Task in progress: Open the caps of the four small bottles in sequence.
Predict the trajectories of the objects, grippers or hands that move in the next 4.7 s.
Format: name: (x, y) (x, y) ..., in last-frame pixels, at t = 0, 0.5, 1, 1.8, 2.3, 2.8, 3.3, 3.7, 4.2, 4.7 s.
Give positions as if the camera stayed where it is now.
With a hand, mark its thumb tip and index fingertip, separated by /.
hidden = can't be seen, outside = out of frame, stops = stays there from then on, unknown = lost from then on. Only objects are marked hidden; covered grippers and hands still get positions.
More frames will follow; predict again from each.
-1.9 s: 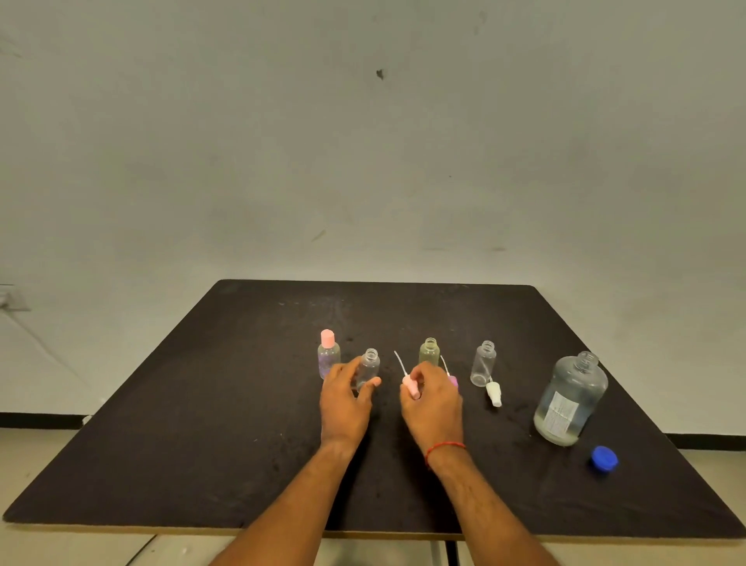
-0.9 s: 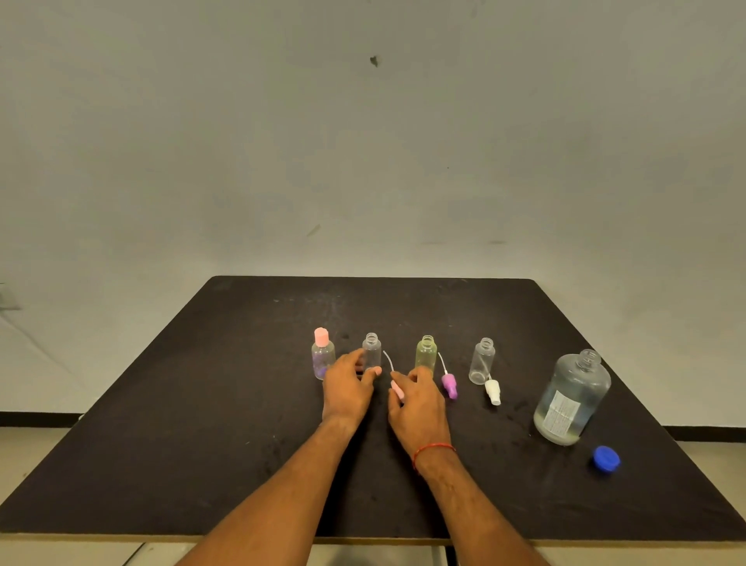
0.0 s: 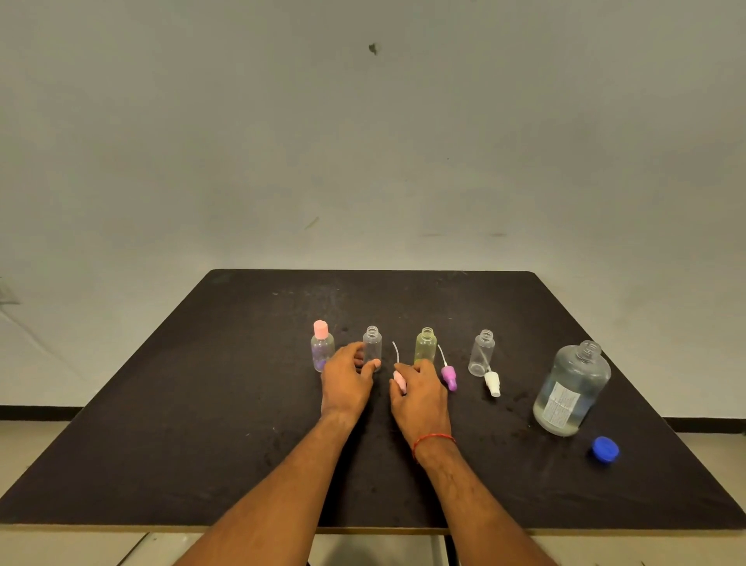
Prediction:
small purple-tinted bottle: (322, 351) (322, 351) (322, 351) (322, 351) (317, 355) (304, 361) stops
pink screw cap: (321, 329) (321, 329) (321, 329) (321, 329) (320, 328) (307, 334) (308, 337) stops
left hand: (376, 362)/(367, 347) (377, 363)/(366, 346) (369, 370)/(353, 350) (320, 362)/(303, 345) (319, 365)/(298, 342) (318, 365)/(304, 342) (316, 371)/(307, 347) (319, 370)/(314, 350) stops
right hand: (393, 380)/(396, 366) (390, 379)/(394, 364) (391, 377)/(394, 364) (359, 367)/(363, 355) (310, 333)/(321, 322) (298, 339)/(306, 334) (301, 342)/(304, 333) (306, 356)/(300, 345) (312, 348)/(302, 337) (309, 355)/(294, 341)

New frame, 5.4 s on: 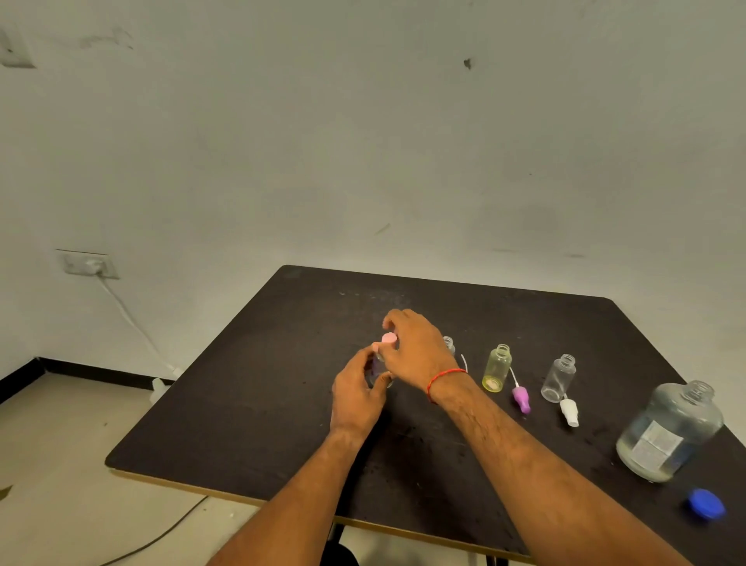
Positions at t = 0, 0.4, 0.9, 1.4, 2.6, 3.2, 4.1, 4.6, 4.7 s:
pink screw cap: (389, 340) (388, 340) (389, 339) (388, 342) (400, 366) (402, 370) stops
left hand: (392, 375)/(385, 351) (391, 373)/(386, 353) (395, 374)/(387, 352) (393, 374)/(388, 352) (376, 367)/(365, 341) (374, 373)/(372, 346) (379, 374)/(371, 351) (376, 372)/(365, 354) (407, 382)/(406, 375)
right hand: (380, 345)/(383, 327) (380, 356)/(372, 324) (382, 353)/(370, 330) (382, 358)/(371, 341) (400, 367)/(399, 369) (405, 374)/(401, 378) (407, 373)/(415, 369) (501, 394)/(511, 394) (533, 402)/(544, 402)

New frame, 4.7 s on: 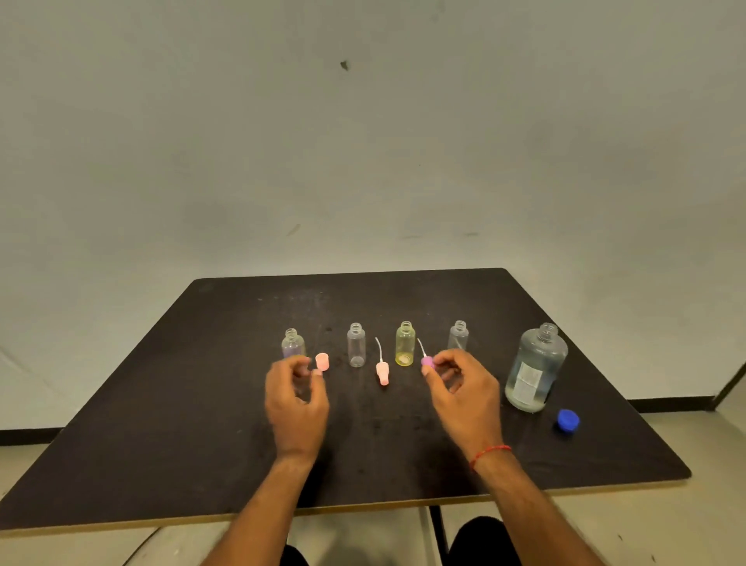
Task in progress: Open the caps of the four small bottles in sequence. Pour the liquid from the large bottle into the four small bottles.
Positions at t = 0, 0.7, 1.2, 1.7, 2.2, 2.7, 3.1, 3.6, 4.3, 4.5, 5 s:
large clear labelled bottle: (536, 369) (536, 369) (537, 367) (536, 359) (508, 323) (510, 323) (516, 321) (525, 318) (526, 313) stops
left hand: (315, 371)/(312, 365) (465, 348)/(431, 329) (466, 338)/(456, 336) (475, 330)/(465, 319) (475, 330)/(468, 311) (469, 333)/(460, 313) (475, 338)/(465, 316) (482, 341)/(469, 317) (486, 340)/(472, 317) stops
right hand: (424, 366)/(431, 365) (522, 378)/(573, 349) (514, 374)/(554, 343) (513, 366)/(545, 332) (499, 349)/(511, 298) (505, 349)/(513, 298) (516, 346)/(516, 294) (534, 346)/(521, 288) (539, 337)/(520, 280) stops

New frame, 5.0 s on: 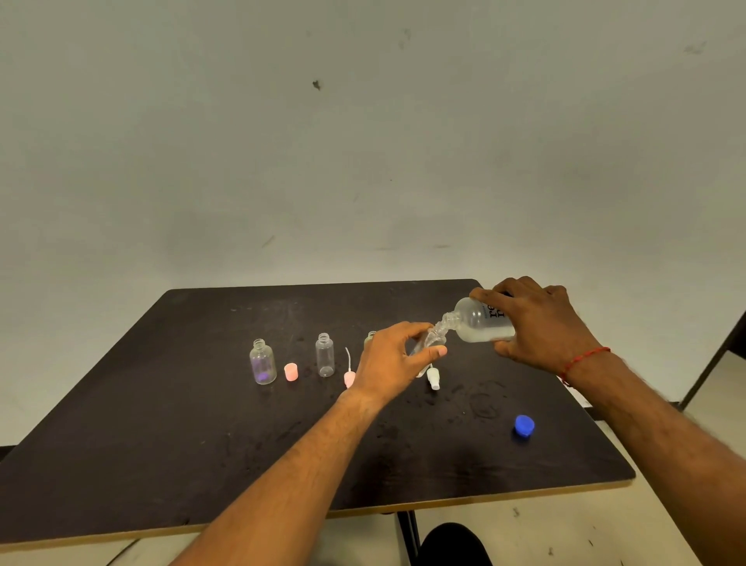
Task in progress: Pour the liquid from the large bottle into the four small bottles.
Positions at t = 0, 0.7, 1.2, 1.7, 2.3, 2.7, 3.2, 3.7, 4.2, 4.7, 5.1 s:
small yellow-tinted bottle: (371, 337) (371, 337) (371, 337) (371, 337) (371, 337) (371, 337) (371, 337) (370, 347) (367, 341) (381, 345) (384, 349)
small clear bottle: (429, 341) (430, 341) (433, 342) (434, 340) (415, 349) (413, 356) stops
large clear labelled bottle: (483, 320) (484, 320) (486, 322) (494, 347) (488, 363) (488, 364) (468, 360) (449, 368) (442, 369) (445, 346) (446, 342)
left hand: (442, 345)/(432, 322) (443, 345)/(433, 323) (446, 346)/(436, 325) (443, 343)/(436, 327) (423, 349)/(415, 342) (424, 352)/(402, 329) (374, 338)/(365, 339) (381, 353)/(364, 339) (379, 345)/(367, 333) (396, 350)/(390, 328) (399, 353)/(393, 328)
right hand: (494, 343)/(475, 288) (495, 343)/(475, 288) (497, 344)/(478, 290) (480, 364)/(494, 323) (469, 373)/(494, 338) (469, 375)/(494, 339) (448, 373)/(474, 334) (430, 382)/(454, 341) (423, 383)/(447, 340) (432, 374)/(443, 321) (442, 372)/(443, 320)

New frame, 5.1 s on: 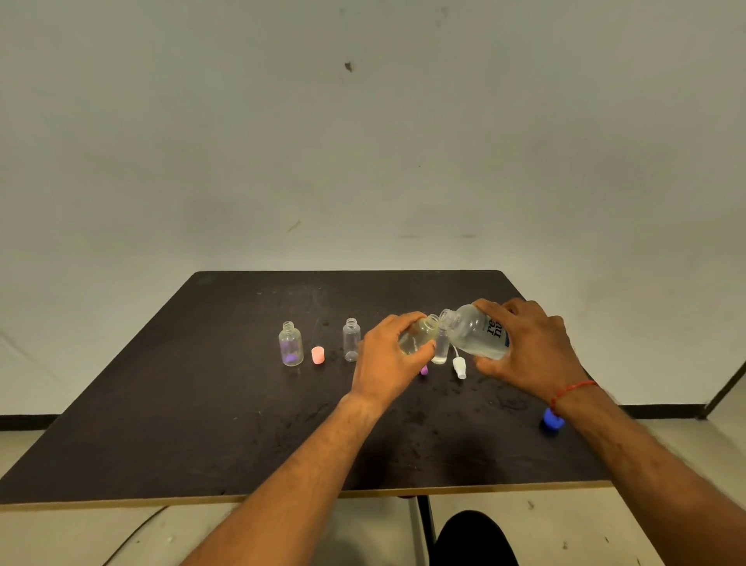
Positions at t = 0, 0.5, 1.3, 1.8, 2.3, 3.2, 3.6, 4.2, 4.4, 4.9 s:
small yellow-tinted bottle: (420, 334) (422, 337) (422, 337) (422, 335) (423, 335) (432, 338) (409, 335) (402, 340) stops
large clear labelled bottle: (479, 330) (483, 324) (483, 318) (483, 316) (483, 316) (487, 332) (494, 357) (490, 364) stops
left hand: (431, 340)/(425, 315) (432, 344)/(428, 319) (432, 343)/(424, 317) (433, 341)/(424, 314) (434, 341)/(428, 316) (444, 343)/(437, 319) (419, 335)/(408, 317) (409, 339)/(399, 326) stops
right hand: (474, 361)/(476, 309) (491, 352)/(476, 296) (490, 345)/(471, 284) (491, 340)/(469, 281) (491, 341)/(469, 282) (481, 356)/(483, 305) (473, 369)/(494, 327) (467, 375)/(496, 338) stops

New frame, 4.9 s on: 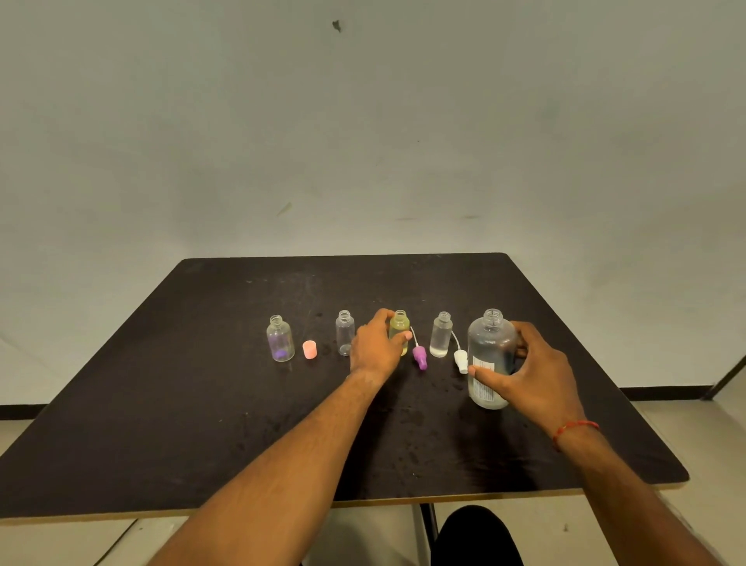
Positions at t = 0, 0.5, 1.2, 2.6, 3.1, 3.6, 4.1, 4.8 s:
small clear bottle: (345, 333) (345, 333) (345, 333) (342, 322) (356, 339) (365, 343) (371, 346) (377, 346)
large clear labelled bottle: (491, 359) (490, 359) (446, 369) (440, 364) (444, 358) (443, 339) (442, 337) (444, 328)
left hand: (409, 331)/(398, 316) (407, 330)/(383, 302) (347, 342)/(341, 338) (351, 323)/(338, 308) (367, 343)/(358, 319) (380, 348)/(372, 320) (384, 353)/(378, 325) (387, 354)/(383, 325)
right hand: (468, 372)/(499, 330) (466, 372)/(497, 328) (422, 385)/(455, 335) (417, 380)/(447, 329) (421, 374)/(445, 316) (427, 368)/(438, 309) (433, 367)/(435, 301) (446, 360)/(432, 291)

